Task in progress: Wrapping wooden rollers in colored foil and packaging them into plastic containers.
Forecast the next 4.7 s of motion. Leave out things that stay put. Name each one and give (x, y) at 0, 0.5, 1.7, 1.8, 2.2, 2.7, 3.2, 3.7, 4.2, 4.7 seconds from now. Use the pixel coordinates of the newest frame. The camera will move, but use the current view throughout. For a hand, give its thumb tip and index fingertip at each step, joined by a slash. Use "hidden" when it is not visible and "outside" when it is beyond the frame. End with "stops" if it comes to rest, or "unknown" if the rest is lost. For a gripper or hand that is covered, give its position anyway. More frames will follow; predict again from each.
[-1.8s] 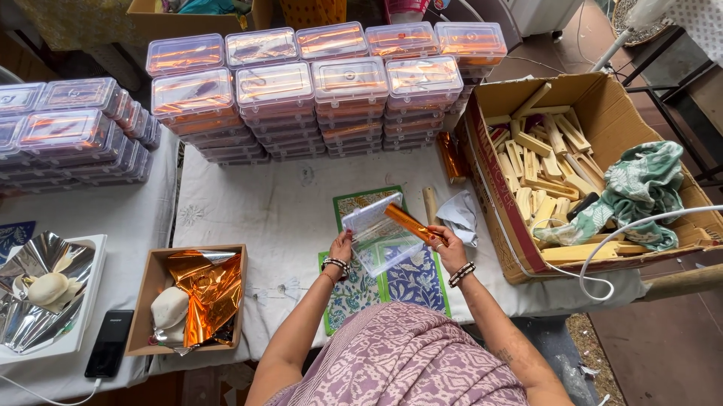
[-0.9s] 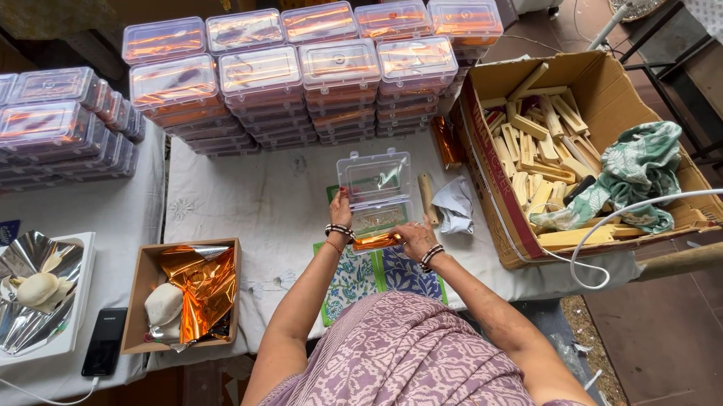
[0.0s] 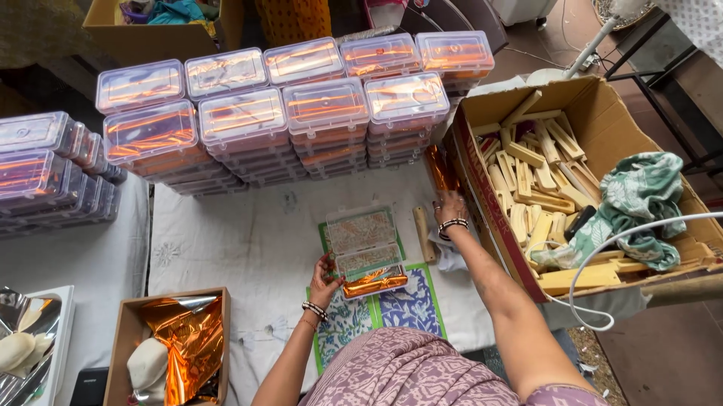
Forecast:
clear plastic container with hinged lid: (367, 254) (370, 250) (366, 259) (365, 270) stops
roller wrapped in orange foil: (441, 170) (441, 170) (438, 187) (433, 195) (393, 256) (393, 271) (389, 275) (389, 270) (378, 266) (378, 265)
left hand: (345, 277)/(329, 253) (346, 279)/(335, 255) (343, 277)/(334, 259) (340, 273)/(333, 257) (363, 265)/(360, 225) (366, 275)/(362, 246) (363, 295)/(360, 245) (367, 277)/(361, 263) (360, 269)/(353, 257) (356, 269)/(353, 253)
right hand: (435, 203)/(438, 193) (448, 193)/(452, 180) (452, 202)/(448, 203) (457, 213)/(448, 214) (436, 268)/(416, 267) (433, 270)/(409, 269) (428, 265)/(407, 266) (441, 241)/(413, 242) (443, 241)/(404, 235) (407, 279)/(404, 248)

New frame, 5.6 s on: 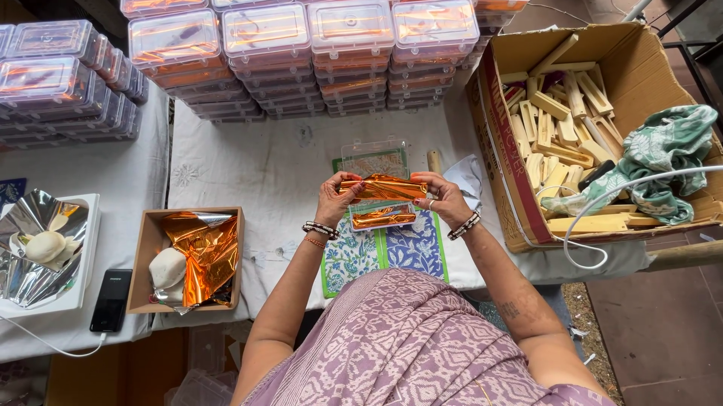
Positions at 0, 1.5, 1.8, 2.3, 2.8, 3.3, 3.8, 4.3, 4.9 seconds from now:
clear plastic container with hinged lid: (378, 192) (378, 192) (376, 189) (383, 204) (382, 205) (375, 173) (374, 182) (373, 182) (364, 176)
roller wrapped in orange foil: (385, 188) (379, 203) (380, 205) hidden hidden hidden hidden hidden hidden
left hand: (361, 185)/(360, 180) (368, 214)/(359, 196) (342, 178)/(331, 170) (362, 205)/(351, 188) (364, 218)/(353, 204) (353, 183)/(342, 165) (368, 199)/(334, 155) (375, 208)/(356, 174) (349, 178)/(332, 152)
right hand: (416, 203)/(412, 179) (402, 202)/(401, 197) (413, 184)/(418, 173) (426, 186)/(421, 185) (413, 208)/(413, 208) (416, 182)/(414, 174) (419, 182)/(416, 175) (421, 183)/(418, 177) (412, 181)/(415, 168)

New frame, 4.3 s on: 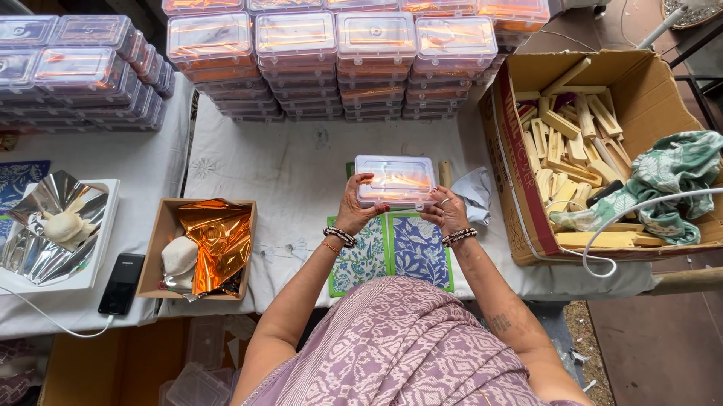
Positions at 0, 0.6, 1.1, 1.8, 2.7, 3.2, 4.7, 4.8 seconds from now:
clear plastic container with hinged lid: (395, 182) (390, 177) (390, 173) (388, 174) (383, 189) (389, 190) (428, 4) outside
left hand: (390, 210)/(374, 177) (367, 180)/(352, 154) (368, 181)/(355, 153) (369, 184)/(354, 157) (364, 197)/(353, 185) (370, 197)/(358, 185) (366, 230)/(362, 226) (366, 229)/(362, 227)
right hand: (435, 190)/(432, 185) (427, 187)/(430, 175) (408, 204)/(419, 173) (408, 201)/(422, 171) (398, 215)/(401, 187) (403, 213)/(411, 187) (462, 11)/(466, 4) (433, 0)/outside

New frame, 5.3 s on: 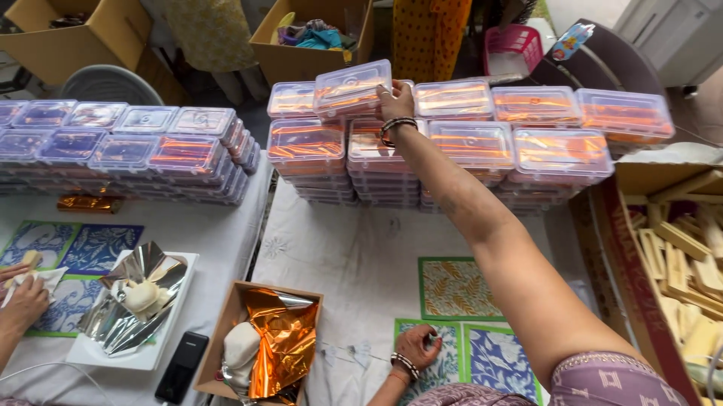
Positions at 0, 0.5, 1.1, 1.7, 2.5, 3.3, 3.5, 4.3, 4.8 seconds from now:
clear plastic container with hinged lid: (354, 89) (308, 85) stops
left hand: (439, 339)/(433, 336) (441, 335)/(433, 333) (438, 332)/(432, 331) (434, 330)/(429, 328) (458, 340)/(438, 330) stops
right hand: (379, 84)/(390, 81) (338, 85)/(348, 75) (416, 247)/(408, 239) (687, 314)/(680, 304) (714, 295)/(706, 286) (690, 296)/(689, 286) outside (721, 308)/outside (708, 313)/(713, 293)

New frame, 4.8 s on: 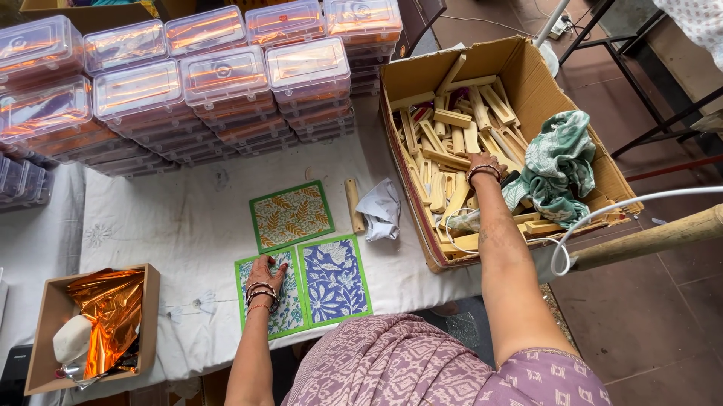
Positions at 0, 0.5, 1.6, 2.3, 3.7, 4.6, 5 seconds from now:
slotted wooden roller piece: hidden hidden hidden hidden hidden (293, 228) (259, 246)
rounded wooden roller piece: hidden hidden hidden hidden hidden (253, 243) (230, 268)
left hand: (286, 266)/(272, 262) (286, 266)/(272, 262) (287, 266)/(272, 262) (286, 265)/(271, 262) (287, 268)/(272, 266) (283, 272)/(265, 256) (266, 282)/(254, 263)
right hand: (468, 175)/(471, 158) (465, 140)/(485, 130) (426, 175)/(432, 154) (475, 144)/(484, 136) (454, 161)/(463, 149) (322, 239)/(314, 225) (315, 238)/(312, 227)

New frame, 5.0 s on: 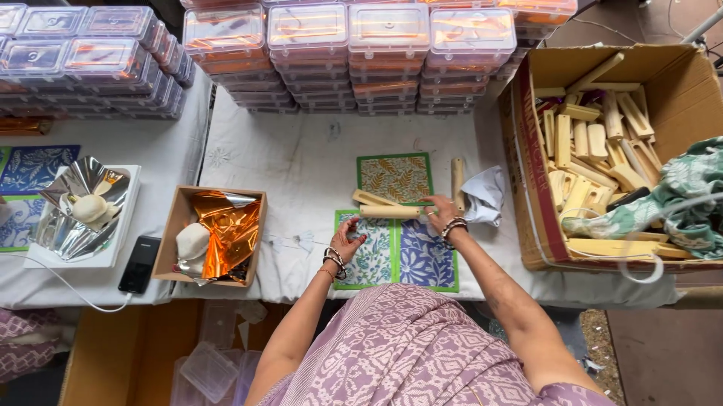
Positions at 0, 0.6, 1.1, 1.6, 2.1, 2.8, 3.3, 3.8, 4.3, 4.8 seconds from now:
slotted wooden roller piece: (376, 200) (376, 200) (376, 200) (383, 202) (402, 182) (399, 163) (383, 174) (393, 179) (376, 160) (390, 192)
rounded wooden roller piece: (391, 212) (369, 218) (369, 218) (369, 218) (369, 218) (369, 218) (369, 218) (369, 218) hidden hidden
white wiping cloth: (483, 196) (493, 196) (494, 194) (493, 194) (386, 173) (385, 170) (428, 142) (447, 133) (373, 189) (417, 166)
left hand: (367, 237)/(358, 216) (360, 235)/(360, 220) (360, 231)/(361, 220) (363, 205)/(365, 187) (383, 196)/(387, 206) (385, 191)/(387, 188) (378, 194)/(386, 193) (380, 204)/(383, 196) (360, 190)/(373, 182) (386, 211)/(389, 204)
right hand: (426, 208)/(424, 197) (475, 221)/(477, 206) (476, 221)/(477, 204) (475, 218)/(476, 205) (390, 193)/(393, 178) (399, 168)/(402, 164) (436, 141)/(432, 144) (429, 140)/(421, 143) (357, 211)/(370, 188) (407, 170)/(428, 154)

